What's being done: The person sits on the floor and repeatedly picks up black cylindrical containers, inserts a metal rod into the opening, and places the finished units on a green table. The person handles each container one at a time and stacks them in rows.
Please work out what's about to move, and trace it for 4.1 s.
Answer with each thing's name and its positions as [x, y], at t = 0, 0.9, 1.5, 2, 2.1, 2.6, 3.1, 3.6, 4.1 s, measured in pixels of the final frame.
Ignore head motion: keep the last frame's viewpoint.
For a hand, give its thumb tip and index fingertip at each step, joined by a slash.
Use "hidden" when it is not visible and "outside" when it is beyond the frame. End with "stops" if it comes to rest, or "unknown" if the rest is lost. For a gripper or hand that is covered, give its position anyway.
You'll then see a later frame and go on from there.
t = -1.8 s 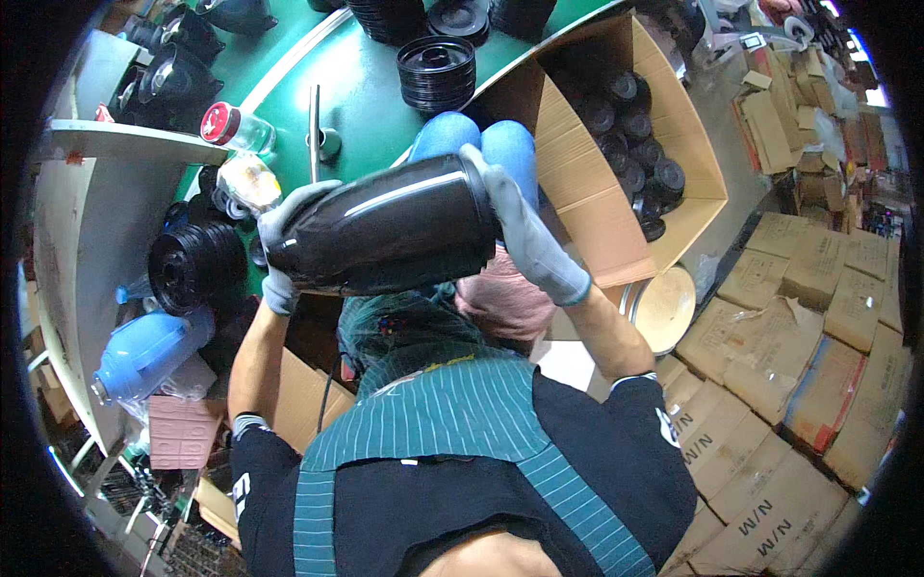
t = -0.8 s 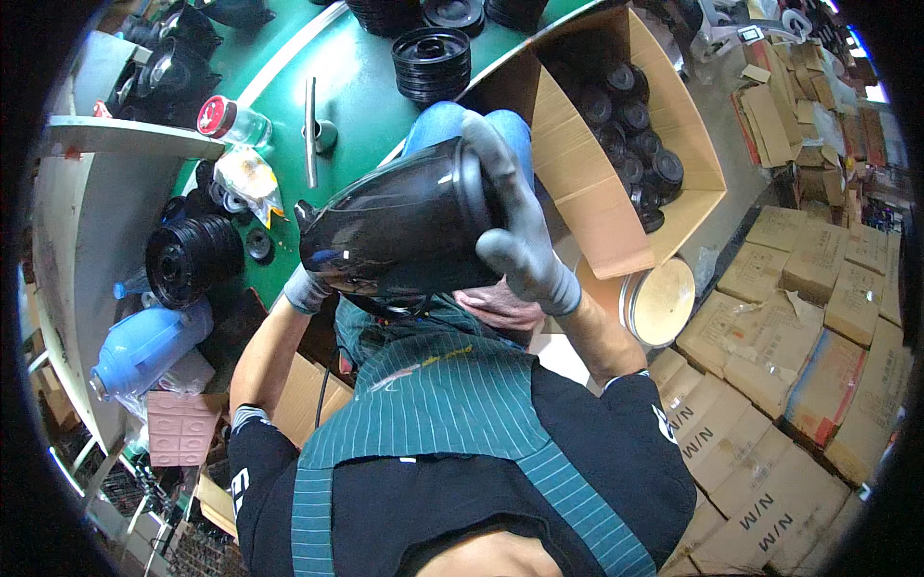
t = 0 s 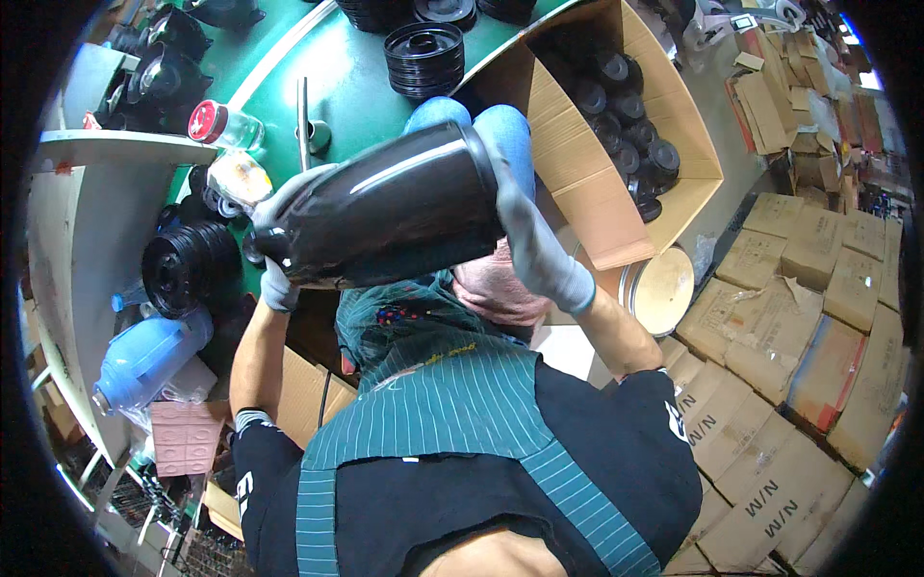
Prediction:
glossy black thermos jug: [375, 209] [485, 239] [444, 292] stops
metal T-handle wrench: [305, 133] [305, 133] [491, 175] [503, 182] [497, 199] [492, 202] [479, 210] [487, 227] [452, 237]
round black plastic base cap: [484, 180] [493, 194] [456, 256] stops
left hand: [302, 216]/[330, 198] [377, 224]/[395, 190] [444, 202]/[470, 163] [535, 286]/[525, 198] [469, 227]/[466, 158] [498, 270]/[497, 201] [440, 145]/[463, 152] [553, 187]/[558, 199] [529, 125]/[542, 93]
right hand: [499, 197]/[485, 123] [500, 228]/[487, 158] [604, 155]/[541, 121] [501, 116]/[472, 121] [527, 137]/[502, 150] [447, 169]/[464, 157] [578, 232]/[541, 274] [454, 354]/[467, 346] [463, 180]/[395, 201]

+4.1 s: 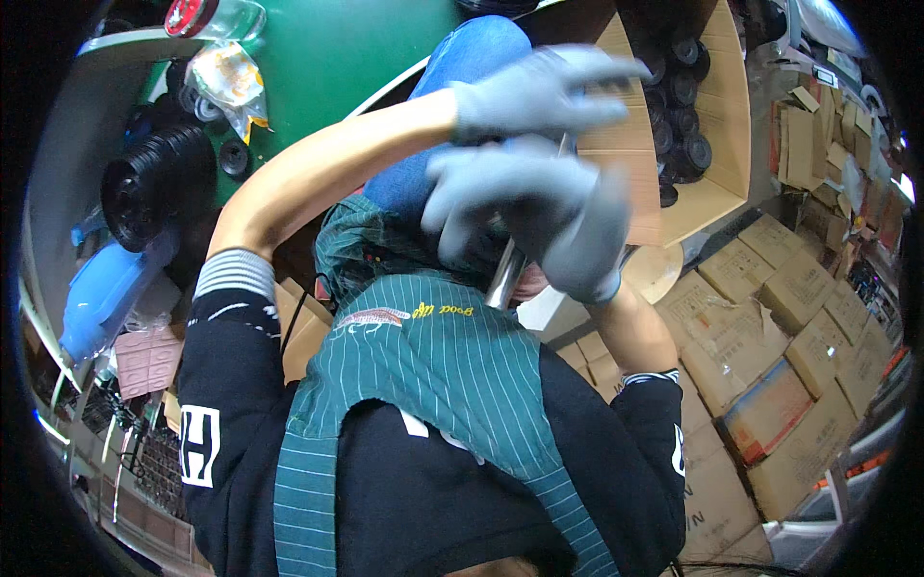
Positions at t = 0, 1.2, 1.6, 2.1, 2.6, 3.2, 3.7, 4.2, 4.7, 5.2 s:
glossy black thermos jug: [447, 246] [447, 246] [447, 246] [447, 246] [447, 246] [461, 271] [507, 145] outside hidden hidden
metal T-handle wrench: [513, 263] [490, 171] [495, 190] [483, 206] [487, 208] [322, 47] stops
round black plastic base cap: [475, 218] [475, 218] [475, 218] [475, 218] [475, 218] [475, 262] [612, 131] hidden hidden hidden
left hand: [613, 106]/[641, 76] [494, 211]/[422, 198] [492, 221]/[437, 199] [441, 209]/[432, 177] [445, 203]/[463, 154] [333, 61]/[313, 78] [373, 221]/[348, 169] unknown
right hand: [554, 199]/[437, 175] [552, 74]/[482, 58] [572, 96]/[562, 140] [597, 202]/[576, 244] [612, 278]/[575, 283] [458, 326]/[492, 240] [631, 193]/[614, 122] [566, 24]/[496, 5] [579, 85]/[523, 62] [575, 96]/[516, 84]

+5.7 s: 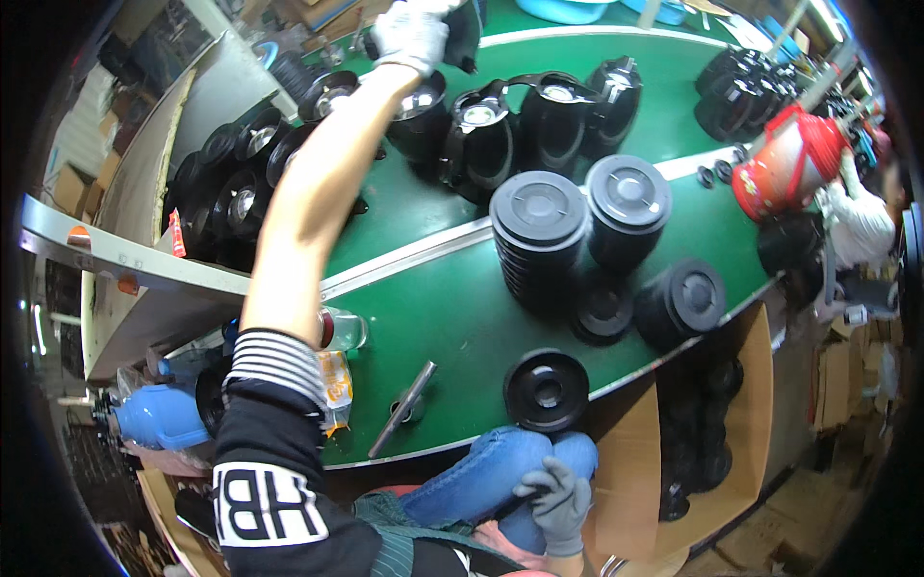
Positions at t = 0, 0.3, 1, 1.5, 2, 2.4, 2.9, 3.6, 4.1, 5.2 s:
glossy black thermos jug: [445, 32] [389, 55] [441, 515] [404, 440] [404, 403] [411, 451] [421, 503] [432, 512] [420, 554] [520, 560]
round black plastic base cap: [546, 389] [546, 389] [546, 389] [546, 389] [557, 369] [483, 498] [489, 554] outside outside [584, 563]
left hand: [444, 26]/[442, 9] [328, 108]/[336, 71] [388, 507]/[373, 463] [365, 434]/[361, 402] [379, 445]/[382, 425] [375, 438]/[384, 421] [394, 476]/[408, 457] [391, 498]/[403, 474] [395, 518]/[408, 488] [437, 548]/[471, 552]
right hand: [576, 485]/[540, 464] [543, 502]/[556, 435] [482, 564]/[514, 547] [461, 526]/[465, 502] [560, 368]/[608, 344] [451, 541]/[495, 509] outside/[509, 567] outside/[573, 534] outside/[545, 573] outside/[572, 534]

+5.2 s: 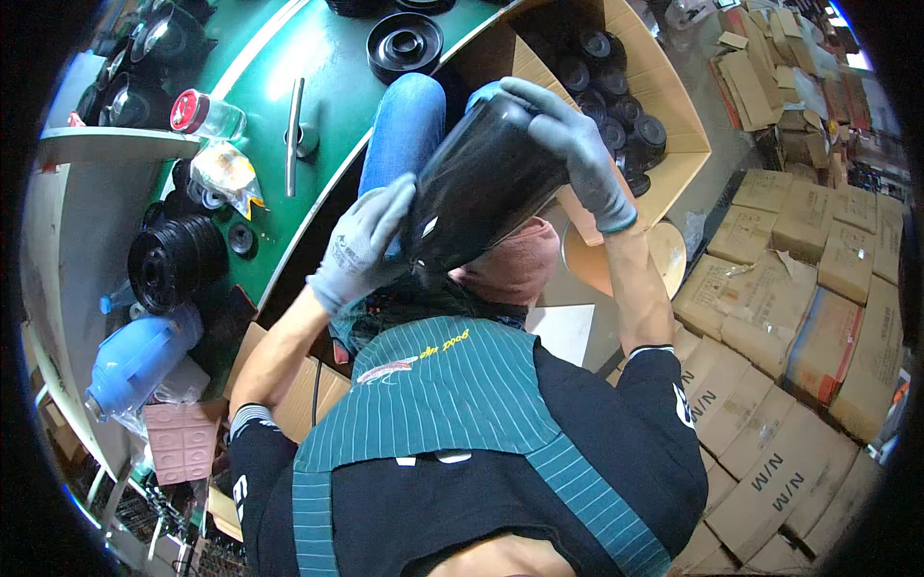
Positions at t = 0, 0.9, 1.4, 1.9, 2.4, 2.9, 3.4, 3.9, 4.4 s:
glossy black thermos jug: [479, 185] [430, 259] [430, 259] [430, 259] [430, 259] [430, 259] [434, 245] [452, 242] [452, 242]
metal T-handle wrench: [294, 137] [436, 165] [425, 199] [454, 185] [460, 185] [423, 120] [339, 127] [435, 127] [424, 172]
round black plastic base cap: [531, 118] [439, 209] [439, 209] [439, 209] [439, 209] [439, 209] [444, 189] [440, 208] [440, 208]
left hand: [400, 246]/[416, 187] [431, 190]/[437, 131] [393, 167]/[396, 134] [454, 111]/[449, 159] [459, 126]/[452, 137] [359, 95]/[379, 120] [322, 153]/[339, 153] [394, 143]/[403, 137] [461, 207]/[426, 142]
right hand: [520, 135]/[494, 97] [491, 96]/[450, 88] [502, 132]/[467, 128] [529, 281]/[536, 264] [515, 290]/[515, 268] [503, 186]/[501, 120] [408, 211]/[426, 163] [563, 128]/[521, 102] [449, 84]/[403, 87]

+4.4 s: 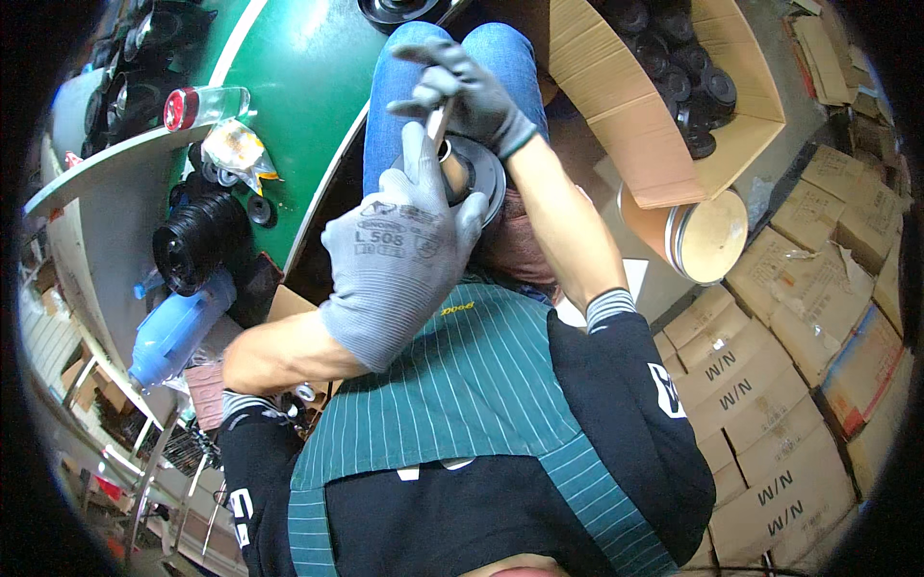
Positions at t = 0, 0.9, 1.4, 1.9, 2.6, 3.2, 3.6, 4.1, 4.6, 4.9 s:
glossy black thermos jug: [474, 238] [474, 238] [474, 238] [474, 238] [434, 256] stops
metal T-handle wrench: [436, 141] [431, 164] [437, 164] [429, 166] [301, 96] [327, 73] [440, 166] [430, 179] [433, 175] [357, 97]
round black plastic base cap: [465, 185] [465, 185] [465, 185] [465, 185] [435, 199] [434, 210] stops
left hand: [459, 204]/[410, 128] [399, 89]/[426, 103] [447, 77]/[450, 109] [500, 76]/[480, 104] [308, 107]/[304, 118] [345, 90]/[338, 61] [428, 195]/[435, 145] [417, 141]/[416, 146] [452, 100]/[474, 101] [348, 101]/[341, 65]
right hand: [447, 42]/[389, 52] [535, 227]/[500, 248] [477, 310]/[467, 311] [409, 332]/[415, 304] [441, 261]/[444, 180] [492, 225]/[525, 112] [524, 77]/[469, 71] [555, 121]/[542, 191] [511, 234]/[492, 248] [460, 254]/[475, 139]

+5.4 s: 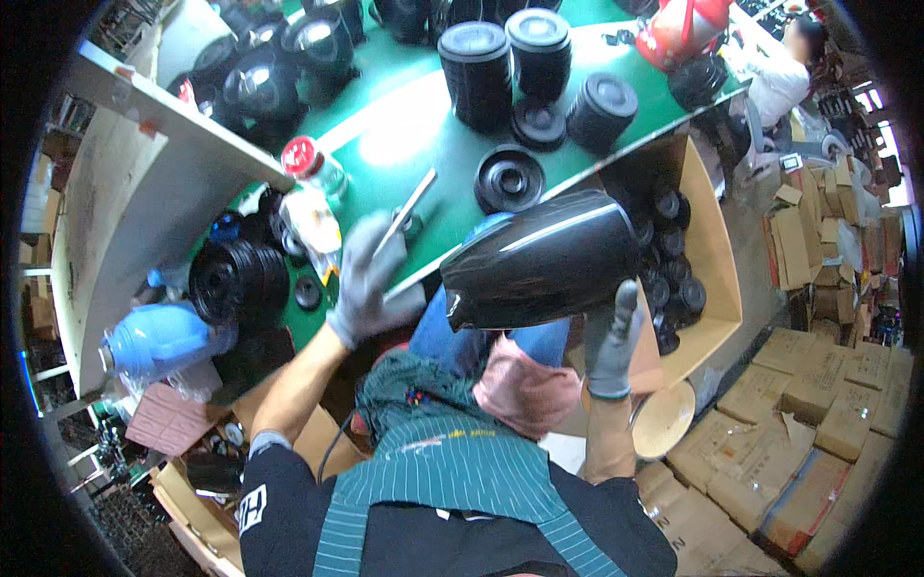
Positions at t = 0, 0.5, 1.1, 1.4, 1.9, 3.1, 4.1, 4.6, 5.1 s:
glossy black thermos jug: [537, 263] [371, 53] [398, 50] stops
glossy black thermos jug: [407, 17] [407, 17] outside outside [415, 148] [386, 261] [424, 296] [416, 314] [422, 352]
round black plastic base cap: [508, 179] [508, 179] [508, 179] [508, 179] hidden [508, 179] [503, 293] [500, 309] [504, 359]
left hand: [424, 286]/[405, 241] [368, 83]/[345, 53] [417, 1]/outside outside [353, 173]/[368, 139] [371, 305]/[381, 280] [387, 316]/[405, 287] [391, 309]/[404, 283] [369, 333]/[390, 314]
right hand: [616, 291]/[601, 256] [510, 197]/[469, 186] [544, 244]/[501, 241] [536, 236]/[498, 227] [454, 208]/[443, 138] [510, 175]/[553, 156] [503, 360]/[516, 305] [510, 377]/[513, 321] [507, 312]/[473, 317]

